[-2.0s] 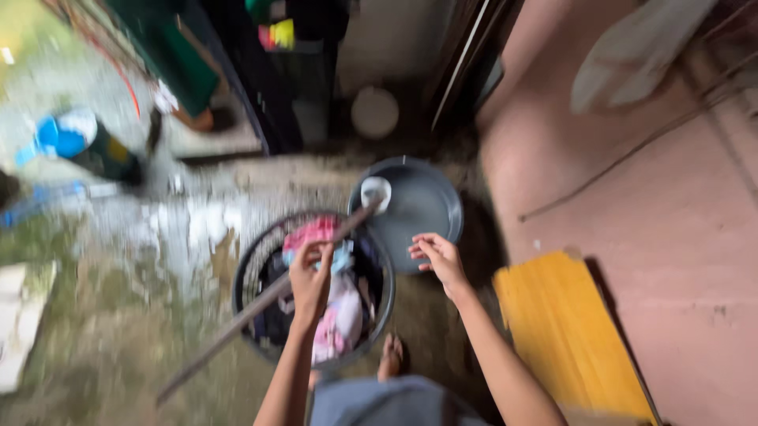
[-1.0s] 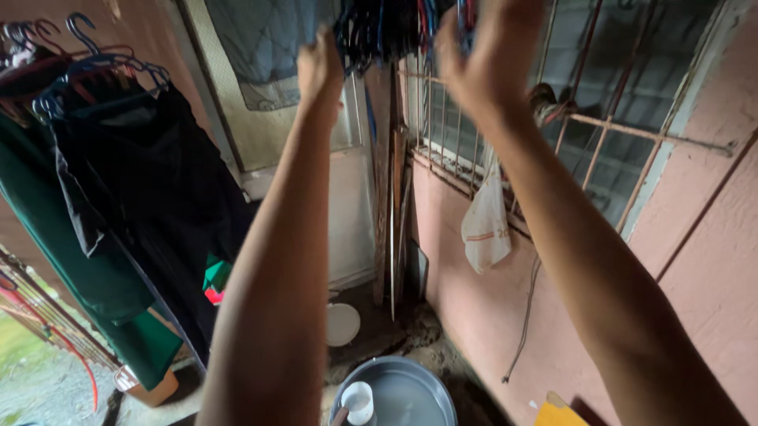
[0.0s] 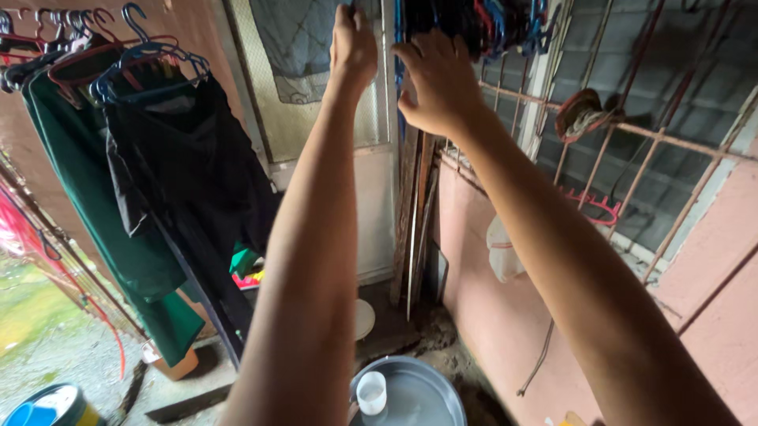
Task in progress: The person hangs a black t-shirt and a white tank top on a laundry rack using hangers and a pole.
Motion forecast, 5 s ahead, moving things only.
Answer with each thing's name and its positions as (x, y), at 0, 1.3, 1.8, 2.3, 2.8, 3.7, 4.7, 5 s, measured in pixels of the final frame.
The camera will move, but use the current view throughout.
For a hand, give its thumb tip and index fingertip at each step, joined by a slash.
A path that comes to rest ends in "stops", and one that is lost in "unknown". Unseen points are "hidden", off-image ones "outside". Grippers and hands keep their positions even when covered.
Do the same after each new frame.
black plastic hanger: (349, 9) outside outside outside outside outside outside outside
left hand: (357, 9)/(358, 13) outside outside outside outside outside outside outside
right hand: (407, 95)/(399, 45) outside outside outside outside outside outside outside

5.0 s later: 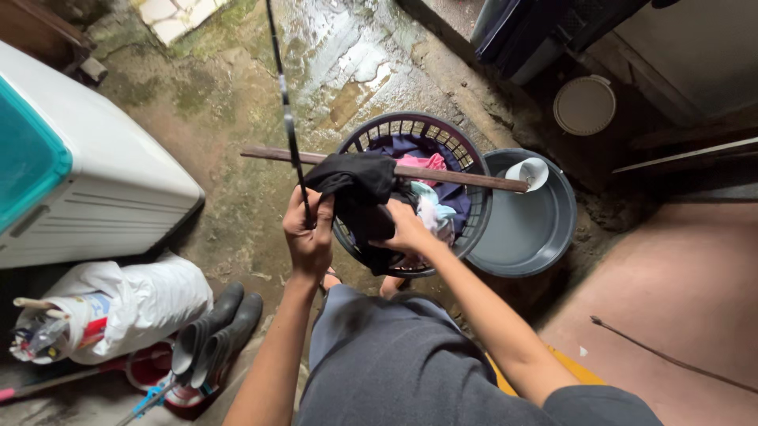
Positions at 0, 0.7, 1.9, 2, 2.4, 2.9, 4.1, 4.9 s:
black plastic hanger: (288, 112) (71, 75) (181, 188) (216, 177) (304, 160) (346, 132) (158, 176) (242, 170)
black t-shirt: (359, 195) (331, 178) (302, 206) (306, 210) (365, 215) (354, 235) (308, 178) (308, 175)
left hand: (329, 198)/(328, 212) (185, 167)/(202, 195) (228, 226)/(232, 235) (260, 232)/(255, 229) (316, 216)/(309, 198) (347, 201)/(351, 199) (185, 201)/(185, 211) (145, 236)/(177, 258)
right hand: (378, 236)/(380, 204) (429, 194)/(419, 175) (313, 164)/(309, 175) (314, 166)/(312, 176) (382, 179)/(380, 175) (364, 250)/(371, 217) (334, 129)/(343, 123) (282, 119)/(300, 109)

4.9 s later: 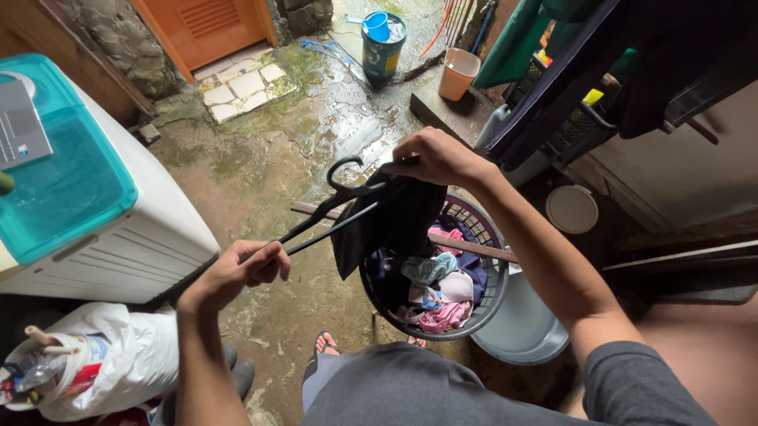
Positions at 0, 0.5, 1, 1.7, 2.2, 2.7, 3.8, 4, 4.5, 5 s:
black plastic hanger: (349, 207) (361, 210) (388, 205) (418, 206) (408, 257) (413, 266) (427, 241) (422, 239) (468, 224) (443, 224)
black t-shirt: (393, 219) (397, 223) (412, 214) (420, 232) (420, 240) (434, 240) (437, 251) (442, 252) (445, 251) (420, 254)
left hand: (269, 249)/(279, 275) (311, 231)/(317, 257) (344, 231)/(341, 253) (366, 232)/(366, 226) (373, 284)/(371, 299) (376, 292)/(369, 304) (386, 251)/(386, 241) (409, 244)/(403, 233) (381, 250)/(387, 252) (351, 224)/(356, 235)
right hand: (391, 171)/(402, 167) (385, 177)/(387, 179) (400, 155)/(407, 158) (401, 171)/(400, 172) (439, 248)/(440, 216) (459, 265)/(462, 248) (451, 229)/(454, 218) (457, 231)/(460, 219) (496, 220)/(495, 215) (480, 227)/(481, 222)

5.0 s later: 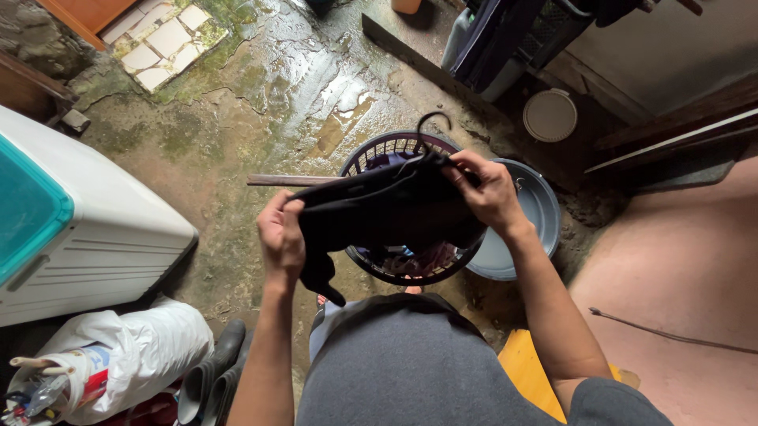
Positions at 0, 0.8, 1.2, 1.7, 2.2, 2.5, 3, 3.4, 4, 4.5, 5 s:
black plastic hanger: (405, 178) (404, 192) (385, 185) (373, 177) (380, 173) (370, 170) (345, 194) (261, 225) (182, 277) (230, 281) (256, 297)
black t-shirt: (385, 215) (407, 210) (388, 211) (394, 208) (387, 209) (372, 213) (363, 214) (286, 245) (220, 271) (217, 275) (219, 292)
left hand: (301, 198)/(309, 208) (367, 216)/(352, 201) (325, 205)/(321, 197) (326, 214)/(312, 182) (324, 207)/(312, 189) (303, 191)/(296, 178) (315, 226)/(300, 200) (239, 260)/(226, 257) (141, 344)/(122, 335) (168, 329)/(171, 304) (192, 326)/(205, 300)
right hand: (446, 173)/(447, 167) (463, 176)/(458, 164) (448, 182)/(449, 188) (450, 179)/(451, 184) (475, 160)/(471, 154) (421, 178)/(429, 179) (397, 185)/(397, 177) (341, 189)/(339, 179) (303, 171)/(290, 166) (264, 242)/(268, 241) (296, 272)/(300, 266)

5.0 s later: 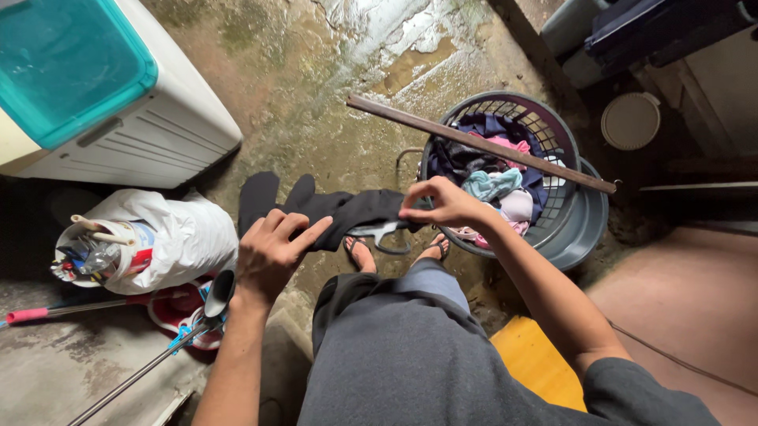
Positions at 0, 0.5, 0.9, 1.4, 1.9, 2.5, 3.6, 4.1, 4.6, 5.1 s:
black plastic hanger: (365, 228) (361, 210) (355, 207) (352, 172) (354, 185) (341, 187) (312, 172) (303, 128) (393, 180) (462, 191)
black t-shirt: (329, 213) (355, 214) (355, 211) (349, 201) (366, 205) (340, 230) (330, 209) (327, 179) (406, 184) (449, 219)
left hand: (303, 240)/(326, 218) (304, 243)/(310, 218) (273, 269)/(284, 247) (258, 227)/(256, 215) (290, 222)/(292, 215) (272, 231)/(269, 227) (243, 241)/(224, 231) (222, 187)/(210, 171) (315, 190)/(316, 173) (410, 177)/(408, 175)
right hand: (403, 214)/(405, 209) (419, 212)/(410, 189) (427, 190)/(422, 176) (430, 160)/(427, 148) (434, 146)/(431, 143) (410, 180)/(419, 171) (406, 147)/(409, 133) (422, 122)/(421, 108) (474, 204)/(465, 176) (506, 218)/(507, 212)

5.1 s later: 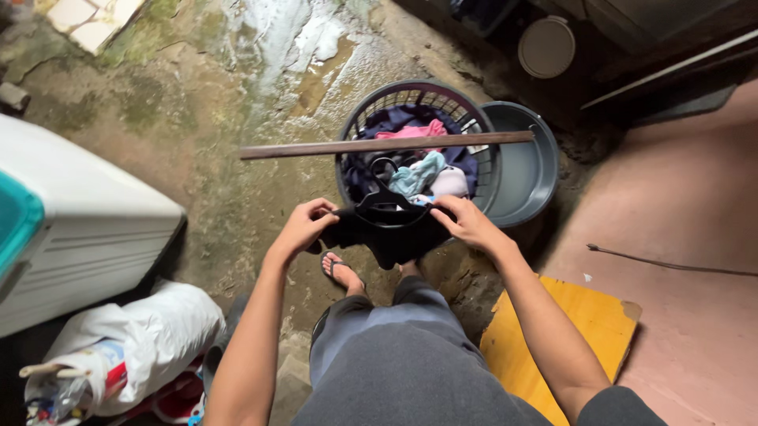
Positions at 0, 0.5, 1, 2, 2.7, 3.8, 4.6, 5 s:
long wooden pole: (386, 144) (388, 138) (372, 135) (266, 193) (129, 172) hidden hidden hidden
black plastic hanger: (385, 205) (449, 199) (467, 184) outside outside hidden hidden hidden
black t-shirt: (385, 237) (431, 223) (447, 211) (265, 96) (168, 97) hidden hidden hidden
left hand: (333, 215)/(332, 212) (384, 155)/(390, 135) (358, 149)/(346, 152) (285, 214)/(290, 232) (175, 196)/(202, 221) unknown
right hand: (434, 213)/(434, 205) (483, 214)/(493, 214) (505, 196)/(514, 201) (326, 47)/(347, 53) outside unknown

